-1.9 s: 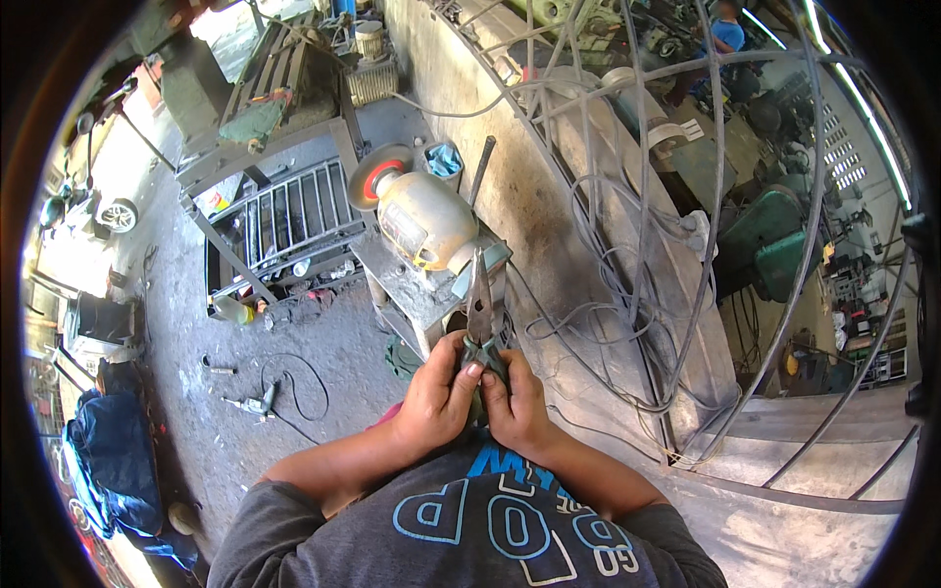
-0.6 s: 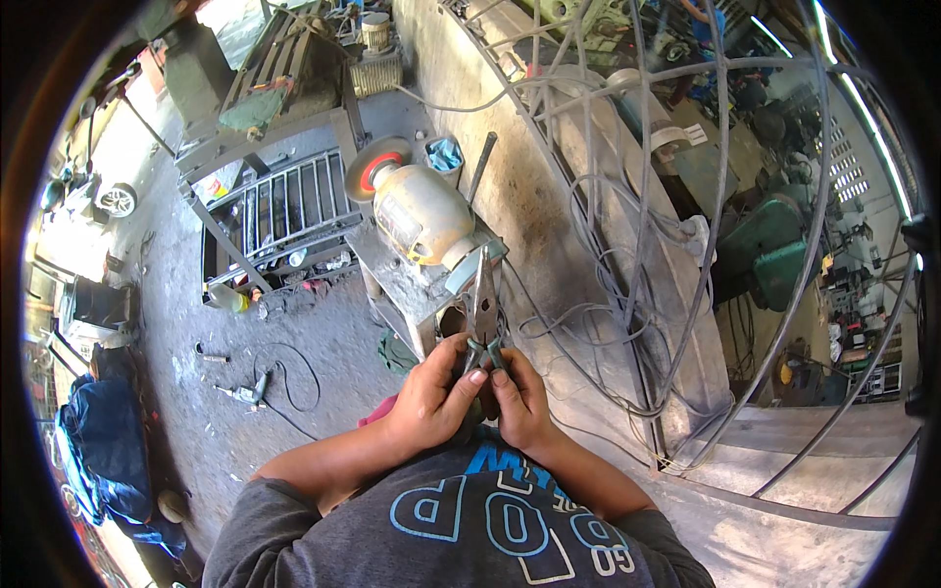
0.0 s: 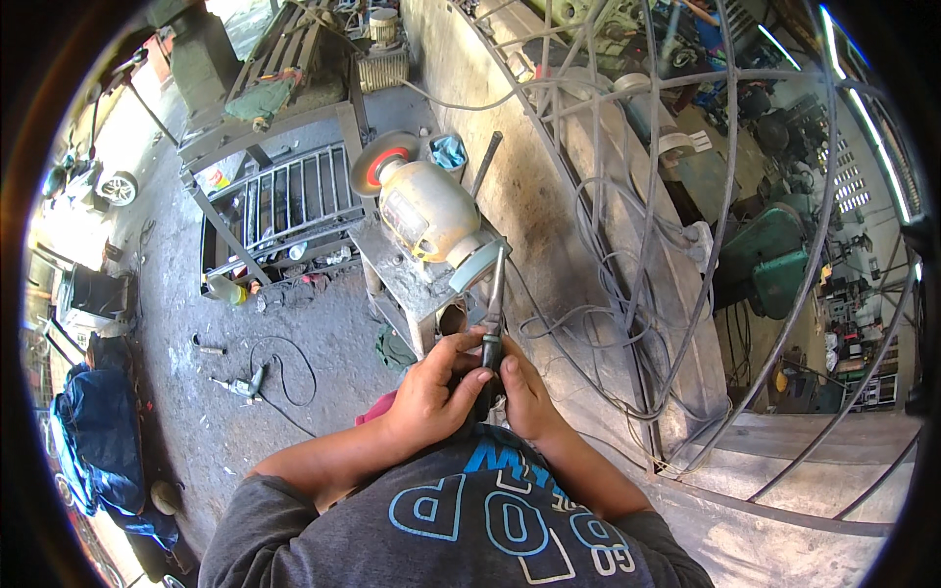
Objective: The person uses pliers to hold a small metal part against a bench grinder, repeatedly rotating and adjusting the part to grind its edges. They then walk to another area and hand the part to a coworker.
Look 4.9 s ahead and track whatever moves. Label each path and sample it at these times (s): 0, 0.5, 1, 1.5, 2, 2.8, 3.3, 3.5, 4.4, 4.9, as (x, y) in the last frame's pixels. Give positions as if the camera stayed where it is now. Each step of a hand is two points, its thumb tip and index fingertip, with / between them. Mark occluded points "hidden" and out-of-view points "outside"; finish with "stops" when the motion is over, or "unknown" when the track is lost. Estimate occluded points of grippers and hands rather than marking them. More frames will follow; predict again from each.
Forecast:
needle-nose pliers with green and black handles: (493, 326) (502, 335) (485, 351) (518, 345) (486, 346) (442, 335) (445, 330) stops
dark gray rag: hidden (445, 386) (451, 393) (425, 384) hidden hidden hidden hidden hidden hidden
left hand: (484, 375)/(477, 338) (472, 395)/(464, 344) (466, 397)/(471, 351) (437, 355)/(439, 326) (451, 389)/(458, 348) (406, 367)/(412, 341) (408, 359)/(415, 336) stops
right hand: (495, 363)/(481, 340) (486, 400)/(462, 359) (481, 404)/(468, 378) (507, 400)/(480, 360) (485, 371)/(491, 373) (447, 361)/(447, 372) (448, 355)/(451, 369) stops

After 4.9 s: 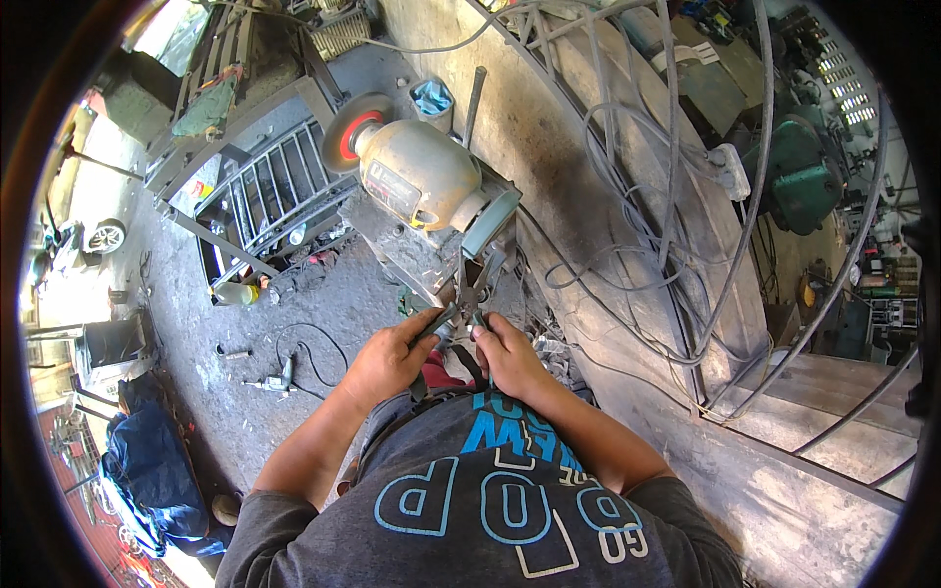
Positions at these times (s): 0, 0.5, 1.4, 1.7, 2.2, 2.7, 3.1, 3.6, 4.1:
needle-nose pliers with green and black handles: (468, 298) (467, 299) (468, 299) (469, 299) (469, 299) (469, 299) (469, 298) (467, 311) (515, 315)
left hand: (433, 342)/(437, 312) (434, 341)/(437, 311) (435, 342)/(439, 312) (436, 342)/(441, 311) (438, 341)/(441, 310) (440, 341)/(444, 310) (439, 342)/(440, 313) (436, 356)/(439, 321) (490, 375)/(487, 335)
right hand: (477, 328)/(479, 341) (478, 328)/(480, 343) (478, 327)/(481, 337) (479, 327)/(485, 337) (480, 326)/(489, 336) (482, 325)/(492, 336) (480, 325)/(488, 338) (482, 341)/(491, 339) (523, 367)/(526, 351)

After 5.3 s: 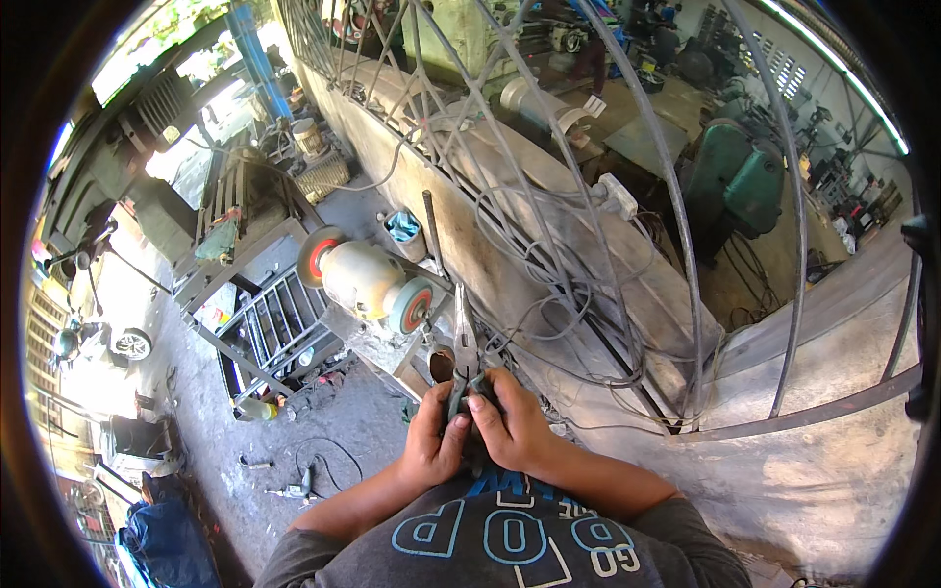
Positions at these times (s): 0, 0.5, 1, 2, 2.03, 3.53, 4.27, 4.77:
needle-nose pliers with green and black handles: (466, 362) (503, 378) (559, 372) (419, 532) (407, 549) outside hidden hidden
dark gray rag: hidden hidden (349, 388) (357, 401) (360, 398) (340, 451) outside hidden
left hand: (463, 417)/(457, 384) (480, 423)/(473, 392) (360, 380)/(356, 382) (365, 410)/(369, 400) (366, 410)/(369, 402) (356, 472)/(364, 467) outside unknown
right hand: (472, 401)/(478, 386) (482, 423)/(463, 378) (549, 395)/(541, 381) (385, 537)/(414, 527) (375, 549)/(406, 542) (258, 587)/(258, 585) outside outside

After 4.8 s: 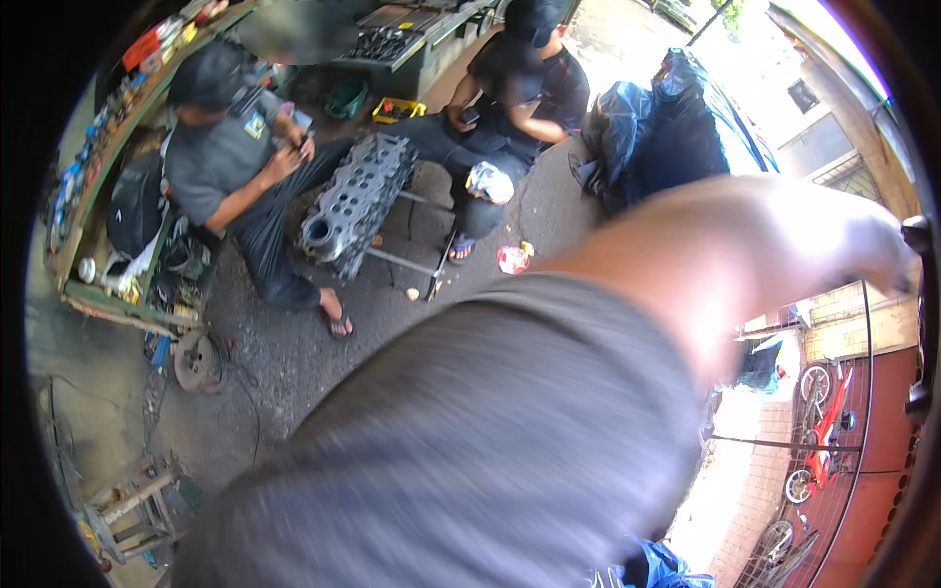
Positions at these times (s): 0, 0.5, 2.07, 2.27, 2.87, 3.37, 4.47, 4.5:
needle-nose pliers with green and black handles: hidden hidden (637, 10) (638, 7) (638, 2) outside outside outside
dark gray rag: (546, 304) (590, 193) (571, 16) (544, 33) (570, 18) outside outside outside
left hand: (848, 342)/(863, 332) (579, 184)/(582, 173) (566, 11)/(567, 9) (543, 27)/(539, 28) (566, 15)/(569, 15) outside outside outside
right hand: (568, 511)/(566, 508) (650, 375)/(650, 376) (638, 13)/(630, 9) (639, 9)/(633, 6) (636, 1)/(632, 2) outside outside outside

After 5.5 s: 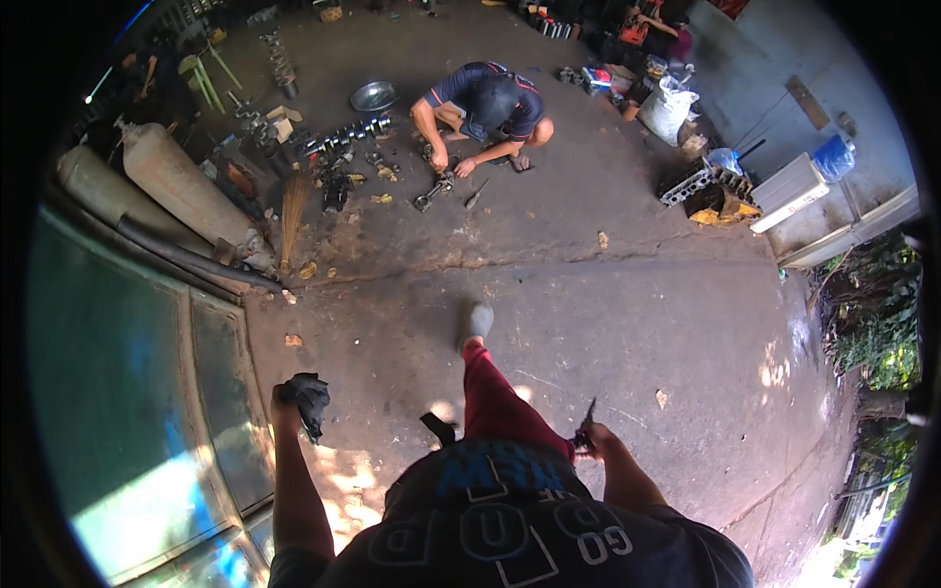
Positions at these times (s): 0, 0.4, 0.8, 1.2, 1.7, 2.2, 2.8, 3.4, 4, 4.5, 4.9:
needle-nose pliers with green and black handles: (585, 428) (555, 284) (546, 225) (535, 270) (474, 182) (479, 194) (492, 192) (449, 155) (441, 174) (434, 164) (434, 164)
dark gray rag: (307, 400) (324, 398) (317, 300) (314, 201) (358, 134) (308, 158) (356, 131) (401, 140) (421, 196) (422, 206) (427, 208)
left hand: (292, 391)/(294, 391) (309, 374)/(313, 382) (306, 279)/(308, 286) (310, 186)/(309, 191) (348, 126)/(352, 119) (314, 143)/(311, 148) (350, 122)/(355, 121) (401, 134)/(397, 138) (418, 187)/(417, 196) (412, 200)/(413, 208) (418, 201)/(419, 210)
right hand: (578, 427)/(574, 433) (550, 288)/(550, 293) (540, 229)/(538, 234) (528, 273)/(525, 279) (468, 185)/(464, 192) (474, 194)/(470, 200) (487, 192)/(481, 196) (447, 159)/(435, 165) (435, 173)/(428, 183) (449, 180)/(438, 189) (451, 205)/(443, 215)

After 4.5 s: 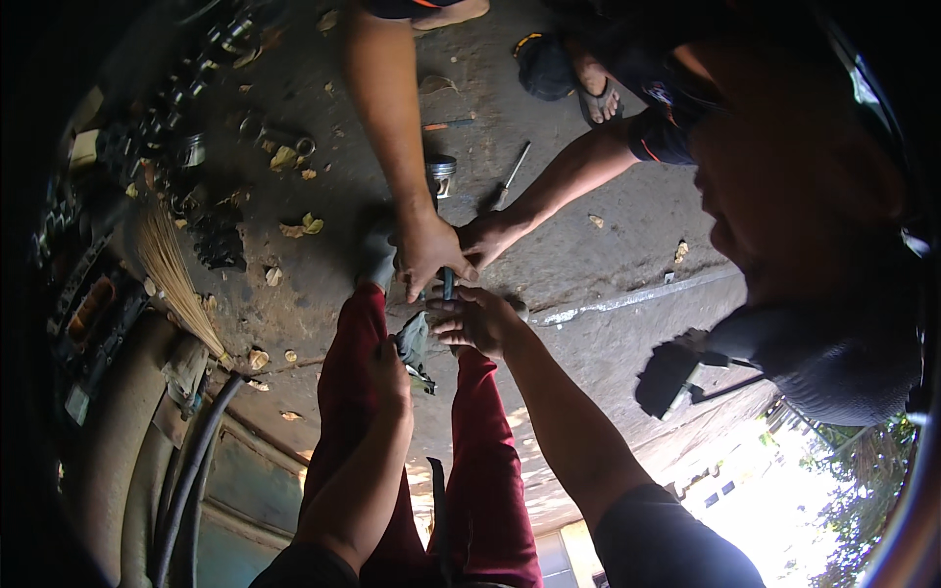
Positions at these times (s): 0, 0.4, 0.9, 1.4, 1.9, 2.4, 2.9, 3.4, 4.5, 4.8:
dark gray rag: (413, 348) (424, 349) (436, 350) (433, 384) (452, 408) (435, 401) (434, 399) (440, 400) stops
left hand: (388, 337)/(396, 350) (401, 338)/(408, 350) (417, 335)/(419, 341) (426, 368)/(415, 371) (453, 400)/(442, 397) (436, 393)/(426, 388) stops
right hand: (460, 286)/(435, 296) (471, 342)/(455, 347) (458, 368)/(444, 367) (399, 420)/(384, 409) (379, 418)/(364, 406) (386, 415)/(369, 403) (386, 414)/(370, 404) (385, 411)/(369, 404) stops

